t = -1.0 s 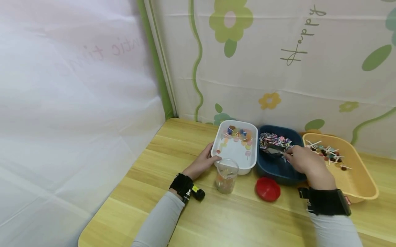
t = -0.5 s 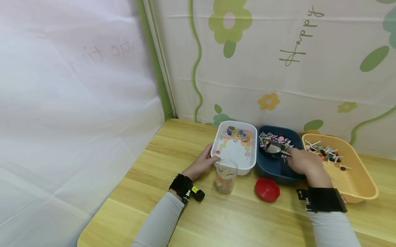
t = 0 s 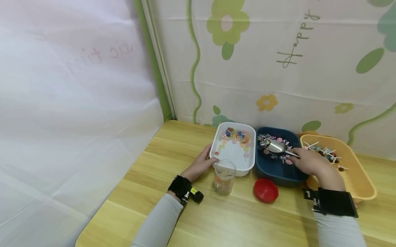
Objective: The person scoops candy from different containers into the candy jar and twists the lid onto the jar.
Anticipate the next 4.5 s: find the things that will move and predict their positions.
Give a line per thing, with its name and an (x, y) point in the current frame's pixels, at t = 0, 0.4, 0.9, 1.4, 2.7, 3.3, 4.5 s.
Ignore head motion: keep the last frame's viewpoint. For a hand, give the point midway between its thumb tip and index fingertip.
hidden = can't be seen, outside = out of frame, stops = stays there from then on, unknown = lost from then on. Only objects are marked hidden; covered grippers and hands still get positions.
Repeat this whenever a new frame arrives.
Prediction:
metal candy scoop: (277, 148) (276, 139) (258, 159) (258, 166) (298, 163) (282, 160) (273, 152)
right hand: (291, 158) (291, 155) (280, 168) (279, 175) (316, 169) (294, 166) (285, 163)

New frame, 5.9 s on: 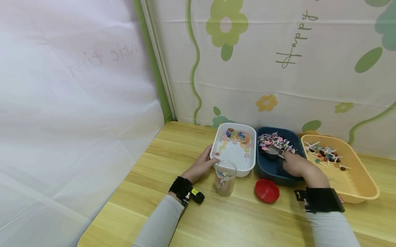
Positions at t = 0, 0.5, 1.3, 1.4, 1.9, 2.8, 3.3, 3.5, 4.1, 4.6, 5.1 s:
metal candy scoop: (274, 151) (276, 144) (261, 136) (260, 138) (254, 159) (256, 167) (257, 167) (257, 167) (282, 146) (295, 162) (286, 163)
right hand: (286, 163) (289, 159) (278, 150) (278, 151) (274, 164) (277, 174) (278, 174) (279, 174) (300, 156) (307, 166) (297, 166)

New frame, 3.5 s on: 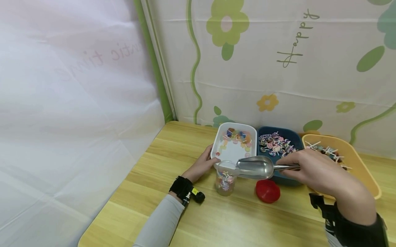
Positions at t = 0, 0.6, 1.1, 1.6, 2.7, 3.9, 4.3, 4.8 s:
metal candy scoop: (258, 167) (283, 145) (296, 162) (287, 163) (276, 150) (274, 148) (277, 141) (272, 131)
right hand: (280, 173) (301, 156) (308, 166) (298, 166) (285, 157) (286, 160) (291, 155) (292, 150)

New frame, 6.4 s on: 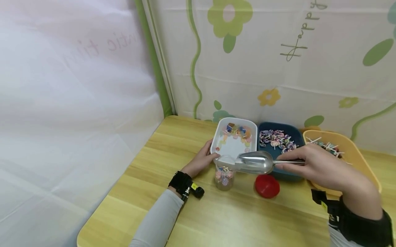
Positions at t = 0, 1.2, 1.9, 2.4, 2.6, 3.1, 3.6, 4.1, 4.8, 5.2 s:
metal candy scoop: (257, 162) (293, 155) (284, 149) (281, 145) (280, 145) (278, 145) (274, 141) (277, 135) (265, 139) (258, 159)
right hand: (279, 168) (306, 160) (297, 156) (290, 153) (290, 154) (290, 153) (288, 150) (290, 146) (286, 149) (281, 164)

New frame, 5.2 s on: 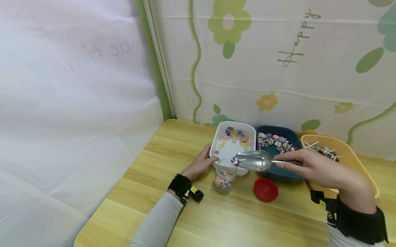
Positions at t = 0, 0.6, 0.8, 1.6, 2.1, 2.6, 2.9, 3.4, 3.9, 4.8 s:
metal candy scoop: (256, 161) (256, 164) (258, 162) (287, 162) (274, 156) (272, 149) (272, 149) (274, 149) (276, 151) (271, 142)
right hand: (278, 166) (277, 169) (281, 167) (301, 165) (288, 160) (284, 157) (285, 156) (289, 156) (293, 157) (291, 152)

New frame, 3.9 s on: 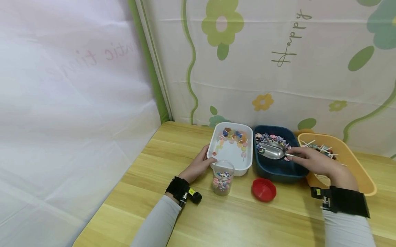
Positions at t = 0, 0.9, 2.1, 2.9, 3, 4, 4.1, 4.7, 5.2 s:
metal candy scoop: (273, 150) (266, 141) (253, 166) (253, 165) (253, 165) (291, 156) (287, 157) (274, 151) (270, 148)
right hand: (290, 157) (286, 152) (274, 169) (273, 169) (274, 169) (305, 158) (300, 159) (288, 158) (282, 156)

